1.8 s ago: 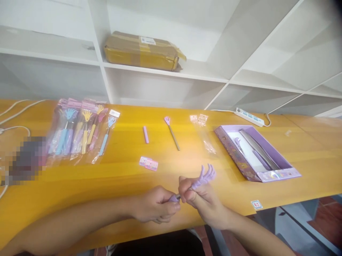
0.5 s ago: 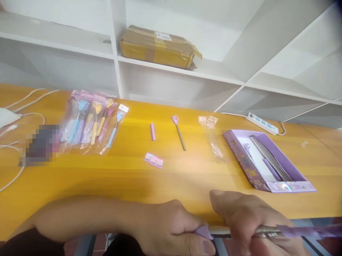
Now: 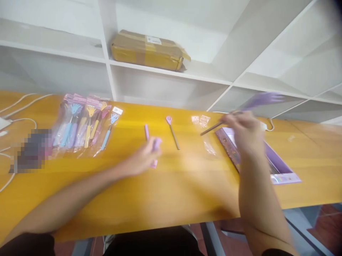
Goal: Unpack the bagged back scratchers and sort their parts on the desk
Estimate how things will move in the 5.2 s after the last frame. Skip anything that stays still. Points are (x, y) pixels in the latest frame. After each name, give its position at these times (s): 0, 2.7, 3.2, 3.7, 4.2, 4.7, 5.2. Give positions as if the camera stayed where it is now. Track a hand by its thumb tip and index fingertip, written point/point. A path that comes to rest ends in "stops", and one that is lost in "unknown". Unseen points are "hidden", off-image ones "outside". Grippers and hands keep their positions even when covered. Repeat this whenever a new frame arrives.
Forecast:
purple back scratcher with metal shaft: (240, 112) (177, 128) stops
purple handle grip: (157, 144) (143, 131) stops
blue back scratcher with metal shaft: (111, 128) (135, 135) (153, 178) (151, 177) (151, 180) (152, 178) (153, 177)
blue handle grip: (106, 140) hidden (138, 198) (135, 194) (135, 193) (137, 190) (138, 189)
clear plastic bag: (108, 133) (134, 136) (148, 186) (145, 186) (145, 186) (147, 183) (148, 182)
pink paper label: (117, 111) hidden (171, 153) (167, 153) (166, 155) (170, 157) (169, 156)
left hand: (158, 151)/(157, 151) (131, 139)/(135, 132) (164, 170)/(162, 161) (161, 171)/(160, 156) (162, 175)/(163, 159) stops

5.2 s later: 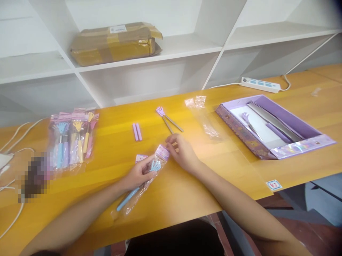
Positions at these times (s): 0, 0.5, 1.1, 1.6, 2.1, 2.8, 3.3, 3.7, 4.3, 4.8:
blue back scratcher with metal shaft: (144, 181) (143, 181) (145, 186) (172, 164) (172, 169) (180, 172) (179, 168) (169, 153) (178, 162) (291, 101)
blue handle grip: (128, 199) (127, 199) (127, 200) (158, 179) (159, 183) (161, 182) (161, 178) (158, 167) (164, 183) (155, 158)
clear plastic bag: (140, 188) (140, 188) (143, 190) (186, 149) (209, 132) (236, 67) (208, 116) (206, 118) stops
pink paper label: (162, 153) (165, 149) (146, 162) stops
left hand: (157, 173)/(159, 154) (157, 172)/(159, 155) (160, 182)/(163, 174) (159, 194)/(164, 190) (163, 198)/(167, 193) (162, 191)/(159, 195) (161, 186)/(157, 191) (155, 171)/(156, 182) (159, 190)/(154, 199) (150, 164)/(150, 172)
right hand: (168, 145)/(168, 145) (168, 142)/(169, 145) (164, 153)/(159, 156) (196, 125)/(190, 119) (201, 151)/(194, 155) (227, 73)/(227, 80) (202, 100)/(204, 95) (183, 122)/(177, 122) (167, 169)/(168, 179) (278, 96)/(261, 110)

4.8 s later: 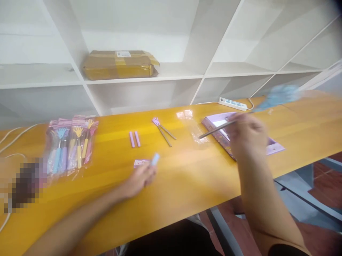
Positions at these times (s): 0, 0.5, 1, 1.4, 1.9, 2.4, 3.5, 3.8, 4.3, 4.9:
blue back scratcher with metal shaft: (246, 117) (153, 127) (150, 128) (153, 131) stops
blue handle grip: (155, 160) (123, 141) (127, 140) stops
blue back scratcher with metal shaft: (60, 144) (60, 144) (60, 144) (60, 144) (55, 141) hidden (150, 180) (150, 181) (150, 180) (149, 189)
blue handle grip: (57, 159) (57, 159) (57, 159) (57, 159) (55, 163) hidden (138, 202) (137, 204) (136, 202) (129, 210)
clear plastic bag: hidden hidden (58, 152) (58, 152) (55, 151) hidden (137, 198) (136, 199) (136, 197) (136, 204)
pink paper label: hidden hidden (62, 125) (62, 125) (58, 123) hidden (156, 154) (157, 156) (160, 157) (170, 143)
left hand: (151, 165)/(150, 174) (123, 146)/(123, 139) (113, 139)/(113, 135) (60, 141)/(44, 140) (64, 140)/(49, 140) unknown
right hand: (238, 113)/(231, 122) (155, 132)/(154, 131) (150, 131)/(151, 128) (147, 134)/(148, 135) (146, 135)/(147, 136) (148, 141)/(147, 134) (158, 158)/(157, 156) (159, 158)/(160, 159) (165, 152)/(162, 154) (167, 141)/(168, 147)

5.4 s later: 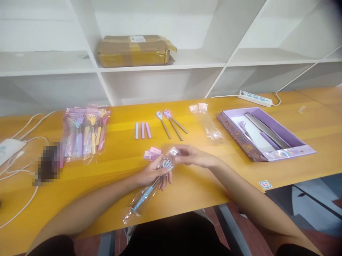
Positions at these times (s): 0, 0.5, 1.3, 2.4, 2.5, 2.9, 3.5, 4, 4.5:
blue back scratcher with metal shaft: (157, 179) (175, 167) (181, 163) (219, 158) (295, 132) (180, 121) (162, 120) (165, 124) (165, 124)
blue handle grip: (143, 199) (160, 183) (169, 173) (177, 185) (178, 194) (148, 142) (144, 143) (127, 132) (134, 132)
clear plastic bag: (149, 190) (217, 123) (211, 122) stops
left hand: (170, 169)/(171, 164) (173, 181)/(174, 184) (173, 174)/(175, 181) (181, 189)/(172, 197) (183, 193)/(172, 200) (150, 145)/(153, 146) (143, 144)/(146, 142) (132, 134)/(130, 126) (134, 142)/(129, 123)
right hand: (174, 151)/(169, 156) (222, 121)/(219, 126) (215, 105)/(213, 105) (227, 153)/(221, 162) (284, 132)/(270, 142) (179, 117)/(180, 124) (163, 121)/(163, 120) (173, 132)/(171, 130) (173, 135)/(170, 134)

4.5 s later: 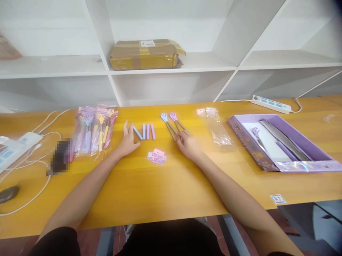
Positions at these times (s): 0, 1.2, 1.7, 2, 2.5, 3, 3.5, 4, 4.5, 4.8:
blue back scratcher with metal shaft: (86, 129) (84, 126) (104, 139) (118, 149) (148, 169) (152, 170) stops
clear plastic bag: (85, 134) (83, 130) (102, 143) (116, 153) (146, 174) (148, 175) stops
pink-purple paper label: hidden (85, 110) (110, 121) (128, 129) (165, 146) (163, 147) (165, 146) stops
left hand: (139, 142)/(135, 122) (82, 125)/(81, 126) unknown
right hand: (178, 137)/(175, 137) (181, 136)/(177, 137) (181, 136)/(178, 137) (183, 135)/(179, 134) (168, 146)/(170, 142) (167, 149)/(168, 149) (173, 141)/(169, 144) (175, 140)/(175, 143) (166, 153)/(171, 143) (164, 152)/(167, 145)

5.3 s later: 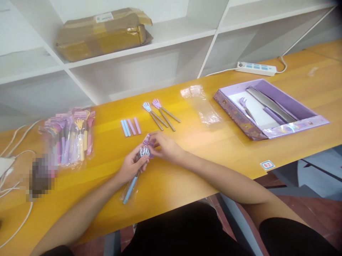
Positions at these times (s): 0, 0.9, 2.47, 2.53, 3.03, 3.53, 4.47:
blue back scratcher with metal shaft: (137, 171) (142, 174) (156, 146) (161, 141) (159, 161) (161, 157) (183, 181)
clear plastic bag: (135, 178) (138, 181) (159, 132) (166, 120) (204, 85) (204, 106) (204, 106)
pink-purple paper label: (148, 140) (152, 141) (145, 148) stops
left hand: (148, 155)/(149, 148) (150, 160)/(153, 149) (151, 174)/(158, 172) (153, 175)/(159, 173) (157, 173)/(161, 175) (154, 167)/(163, 168) (166, 196)/(171, 206)
right hand: (148, 147)/(149, 144) (156, 139)/(155, 137) (159, 114)/(165, 118) (165, 106)/(172, 111) (203, 86)/(203, 92) (211, 88)/(211, 89) (173, 187)/(170, 199)

